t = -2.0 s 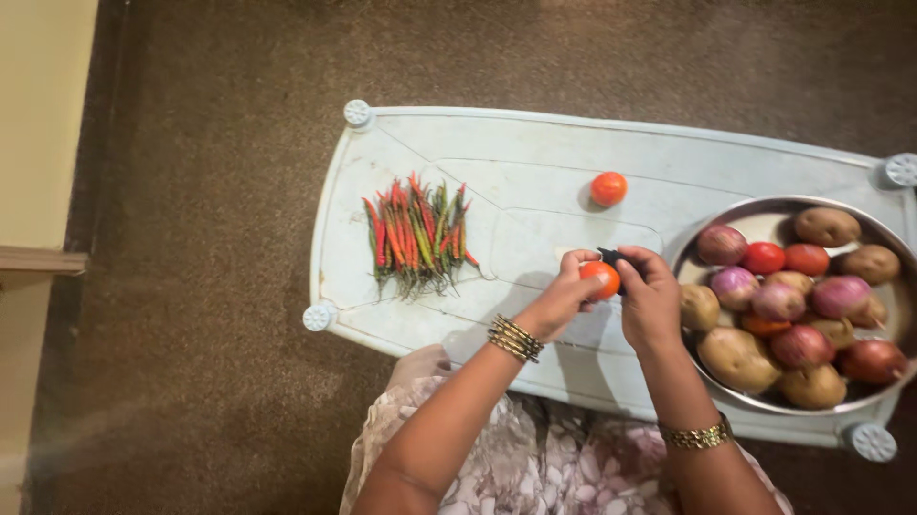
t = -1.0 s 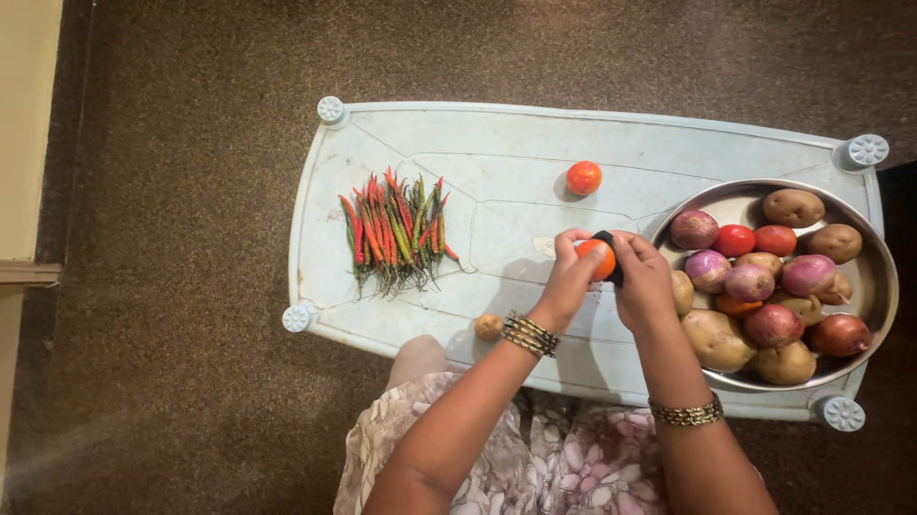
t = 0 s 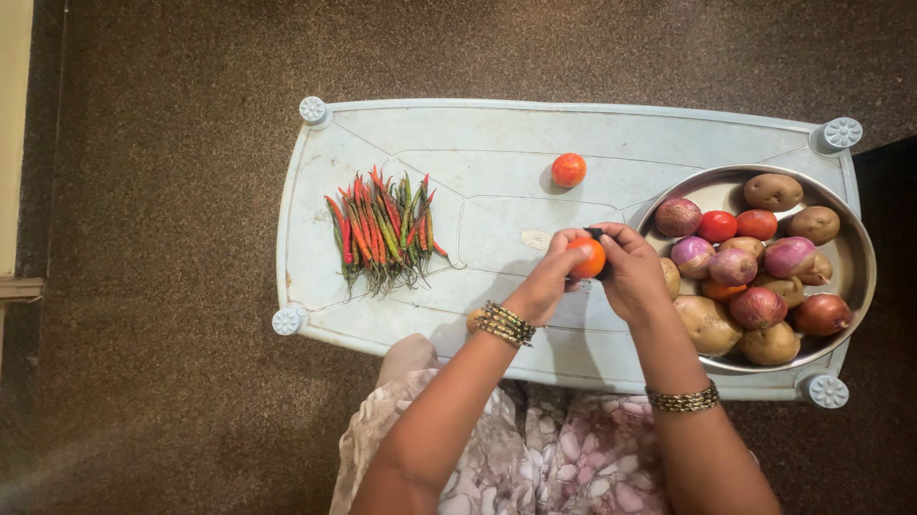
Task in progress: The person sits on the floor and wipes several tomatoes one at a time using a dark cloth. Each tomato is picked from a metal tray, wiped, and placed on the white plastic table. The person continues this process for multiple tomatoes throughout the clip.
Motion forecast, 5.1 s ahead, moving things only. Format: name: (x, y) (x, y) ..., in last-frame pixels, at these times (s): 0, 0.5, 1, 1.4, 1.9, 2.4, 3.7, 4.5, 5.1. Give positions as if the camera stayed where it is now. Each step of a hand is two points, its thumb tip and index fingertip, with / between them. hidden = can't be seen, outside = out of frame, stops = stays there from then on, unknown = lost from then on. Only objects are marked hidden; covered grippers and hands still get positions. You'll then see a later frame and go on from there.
orange-red tomato: (585, 257) (559, 233) (569, 234) (580, 254) (556, 230) (560, 235) (568, 252) (549, 233) (567, 241)
small dark cloth: (600, 250) (563, 244) (592, 253) (595, 259) (566, 256) (579, 250) (584, 243) (565, 246) (586, 244)
left hand: (583, 248)/(587, 240) (542, 214)/(557, 212) (572, 230)/(583, 231) (586, 250)/(574, 233) (538, 217)/(550, 214) (551, 223)/(561, 220) (542, 225)/(576, 230) (545, 223)/(545, 213) (561, 234)/(569, 218)
right hand: (605, 237)/(597, 230) (564, 262)/(559, 250) (581, 245)/(581, 233) (604, 229)/(588, 233) (559, 259)/(562, 249) (585, 239)/(585, 228) (587, 231)/(582, 231) (567, 246)/(567, 238) (591, 227)/(590, 223)

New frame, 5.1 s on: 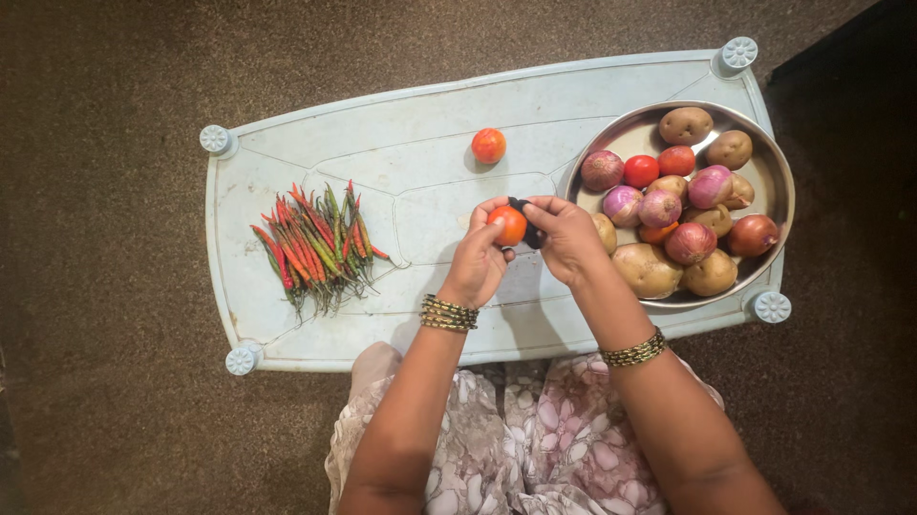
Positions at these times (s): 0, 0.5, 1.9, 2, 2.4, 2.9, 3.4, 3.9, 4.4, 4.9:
orange-red tomato: (506, 225) (486, 214) (480, 211) (482, 217) (509, 224) (484, 212) (513, 226) (490, 217) (496, 238) (500, 255)
small dark cloth: (527, 223) (488, 228) (486, 224) (504, 220) (527, 213) (485, 229) (527, 216) (514, 232) (509, 241) (556, 258)
left hand: (497, 220)/(504, 202) (459, 204)/(477, 193) (453, 202)/(474, 194) (461, 200)/(479, 191) (497, 214)/(499, 201) (459, 203)/(478, 192) (508, 218)/(504, 206) (488, 212)/(488, 192) (528, 242)/(489, 197) (524, 258)/(494, 240)
right hand: (529, 206)/(528, 201) (490, 243)/(488, 232) (496, 233)/(494, 222) (509, 221)/(508, 209) (528, 203)/(522, 198) (493, 237)/(488, 226) (530, 199)/(523, 196) (513, 222)/(514, 212) (511, 238)/(503, 228) (566, 235)/(557, 235)

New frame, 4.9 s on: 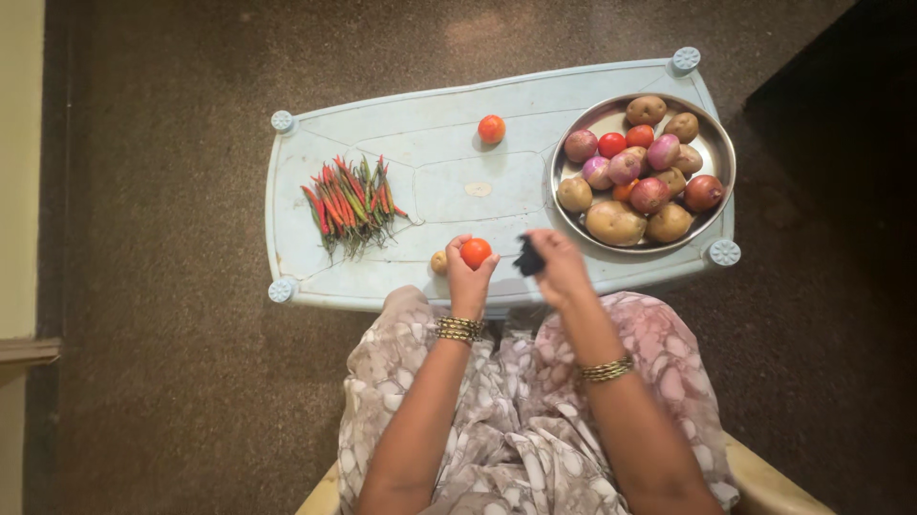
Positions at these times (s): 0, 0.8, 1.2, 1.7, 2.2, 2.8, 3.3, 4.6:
orange-red tomato: (476, 253) (465, 142) (457, 148) stops
small dark cloth: (529, 256) (693, 246) (713, 237) (749, 236) (765, 239) (578, 238) (509, 253) (495, 232)
red tomato: (640, 137) (640, 137) (640, 137) (644, 139) (643, 128) (494, 249) (474, 256) (486, 246)
left hand: (497, 255)/(470, 239) (528, 146)/(505, 115) (576, 128)/(543, 86) (661, 144)/(617, 138) (648, 151)/(633, 116) (481, 252)/(476, 228) (472, 265)/(464, 234) (490, 251)/(485, 220)
right hand: (538, 233)/(530, 234) (734, 235)/(729, 224) (759, 230)/(754, 218) (798, 230)/(795, 219) (816, 238)/(819, 224) (594, 238)/(607, 215) (509, 251)/(512, 234) (499, 228)/(494, 221)

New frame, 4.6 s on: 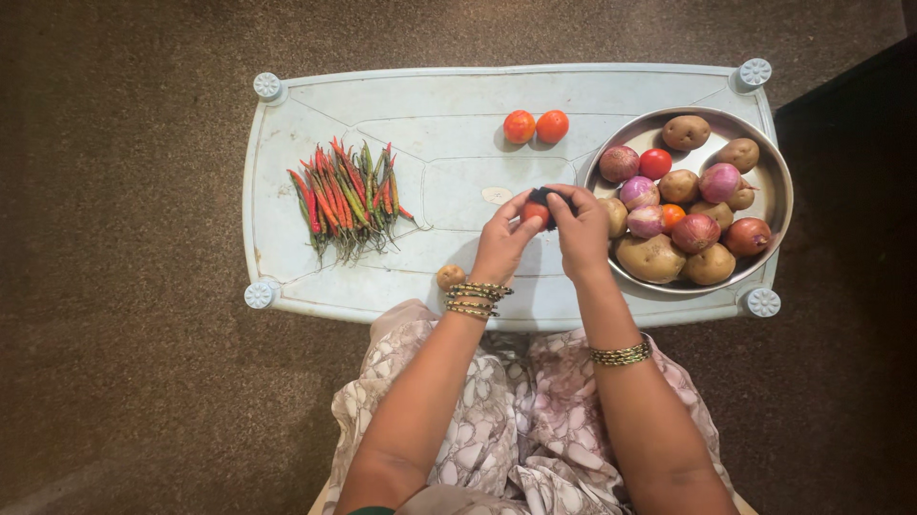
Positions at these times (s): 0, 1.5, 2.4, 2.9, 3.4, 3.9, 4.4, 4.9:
small dark cloth: (546, 202) (547, 205) (514, 213) (536, 202) (545, 201) (511, 216) (540, 198) (544, 203)
red tomato: (534, 215) (531, 221) (507, 197) (528, 216) (531, 214) (507, 196) (531, 212) (530, 215)
left hand: (538, 220)/(534, 192) (533, 218)/(532, 200) (496, 198)/(498, 182) (528, 215)/(531, 192) (528, 212)/(530, 191) (493, 194)/(496, 185) (523, 209)/(524, 195) (528, 212)/(527, 196)
right hand: (551, 197)/(546, 191) (546, 198)/(543, 191) (517, 222)/(514, 212) (541, 203)/(539, 191) (548, 196)/(546, 189) (515, 222)/(514, 211) (545, 199)/(545, 191) (547, 196)/(542, 189)

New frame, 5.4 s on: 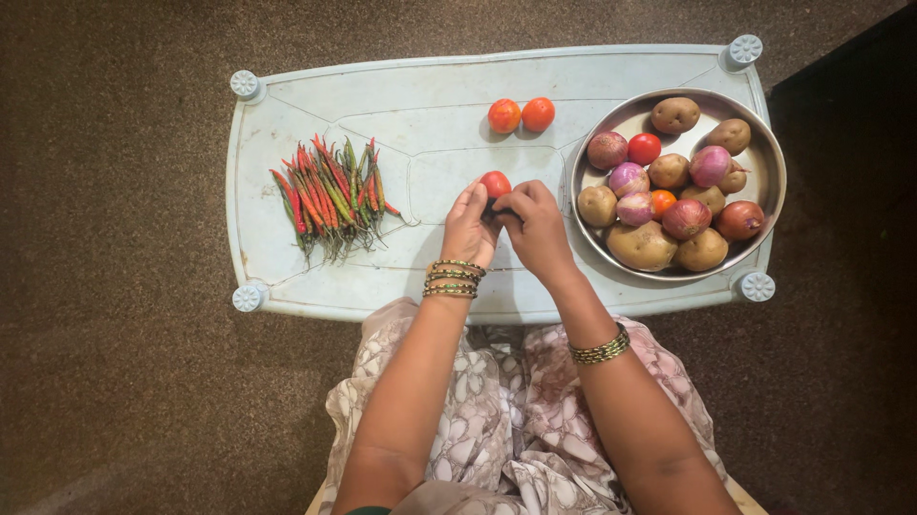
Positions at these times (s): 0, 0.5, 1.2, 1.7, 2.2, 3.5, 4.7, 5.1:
small dark cloth: (496, 209) (518, 195) (508, 201) (516, 194) (537, 189) (532, 186) (537, 187) (504, 202)
red tomato: (494, 186) (511, 205) (499, 189) (513, 198) (526, 207) (521, 203) (523, 202) (494, 186)
left hand: (478, 188)/(489, 177) (508, 199)/(512, 181) (489, 193)/(498, 178) (505, 198)/(509, 180) (529, 212)/(525, 187) (520, 205)/(517, 180) (527, 207)/(522, 183) (485, 188)/(485, 171)
right hand: (503, 213)/(500, 203) (520, 195)/(520, 186) (507, 204)/(507, 195) (514, 198)/(514, 186) (537, 182)/(536, 180) (532, 184)/(533, 178) (539, 181)/(536, 177) (504, 207)/(503, 195)

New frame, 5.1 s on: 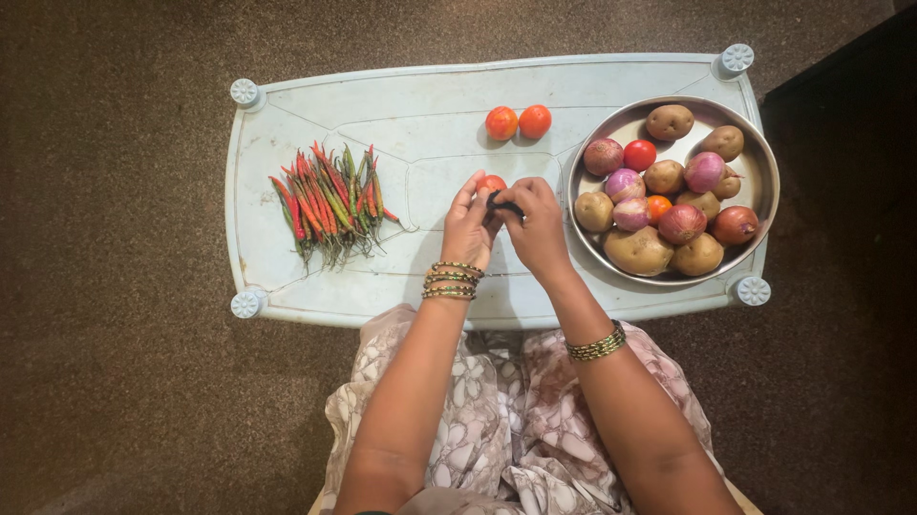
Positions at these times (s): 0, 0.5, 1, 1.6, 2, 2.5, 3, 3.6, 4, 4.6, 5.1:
small dark cloth: (502, 205) (526, 193) (520, 188) (510, 189) (540, 190) (498, 208) (497, 198) (534, 190) (505, 204) (528, 191) (519, 189)
red tomato: (491, 189) (520, 210) (507, 202) (522, 205) (532, 207) (496, 191) (496, 189) (525, 207) (499, 192) (520, 210) (503, 196)
left hand: (482, 190)/(483, 174) (531, 221)/(519, 190) (512, 203)/(505, 187) (498, 193)/(502, 182) (530, 215)/(526, 188) (485, 192)/(495, 182) (487, 193)/(493, 176) (527, 214)/(523, 187) (487, 194)/(496, 183) (520, 214)/(524, 185) (504, 198)/(505, 183)
right hand: (501, 209)/(500, 198) (532, 188)/(527, 184) (520, 190)/(520, 182) (512, 196)/(511, 184) (543, 179)/(538, 177) (500, 213)/(501, 204) (501, 204)/(502, 195) (537, 183)/(535, 177) (506, 211)/(507, 201) (531, 189)/(529, 183) (517, 195)/(520, 187)

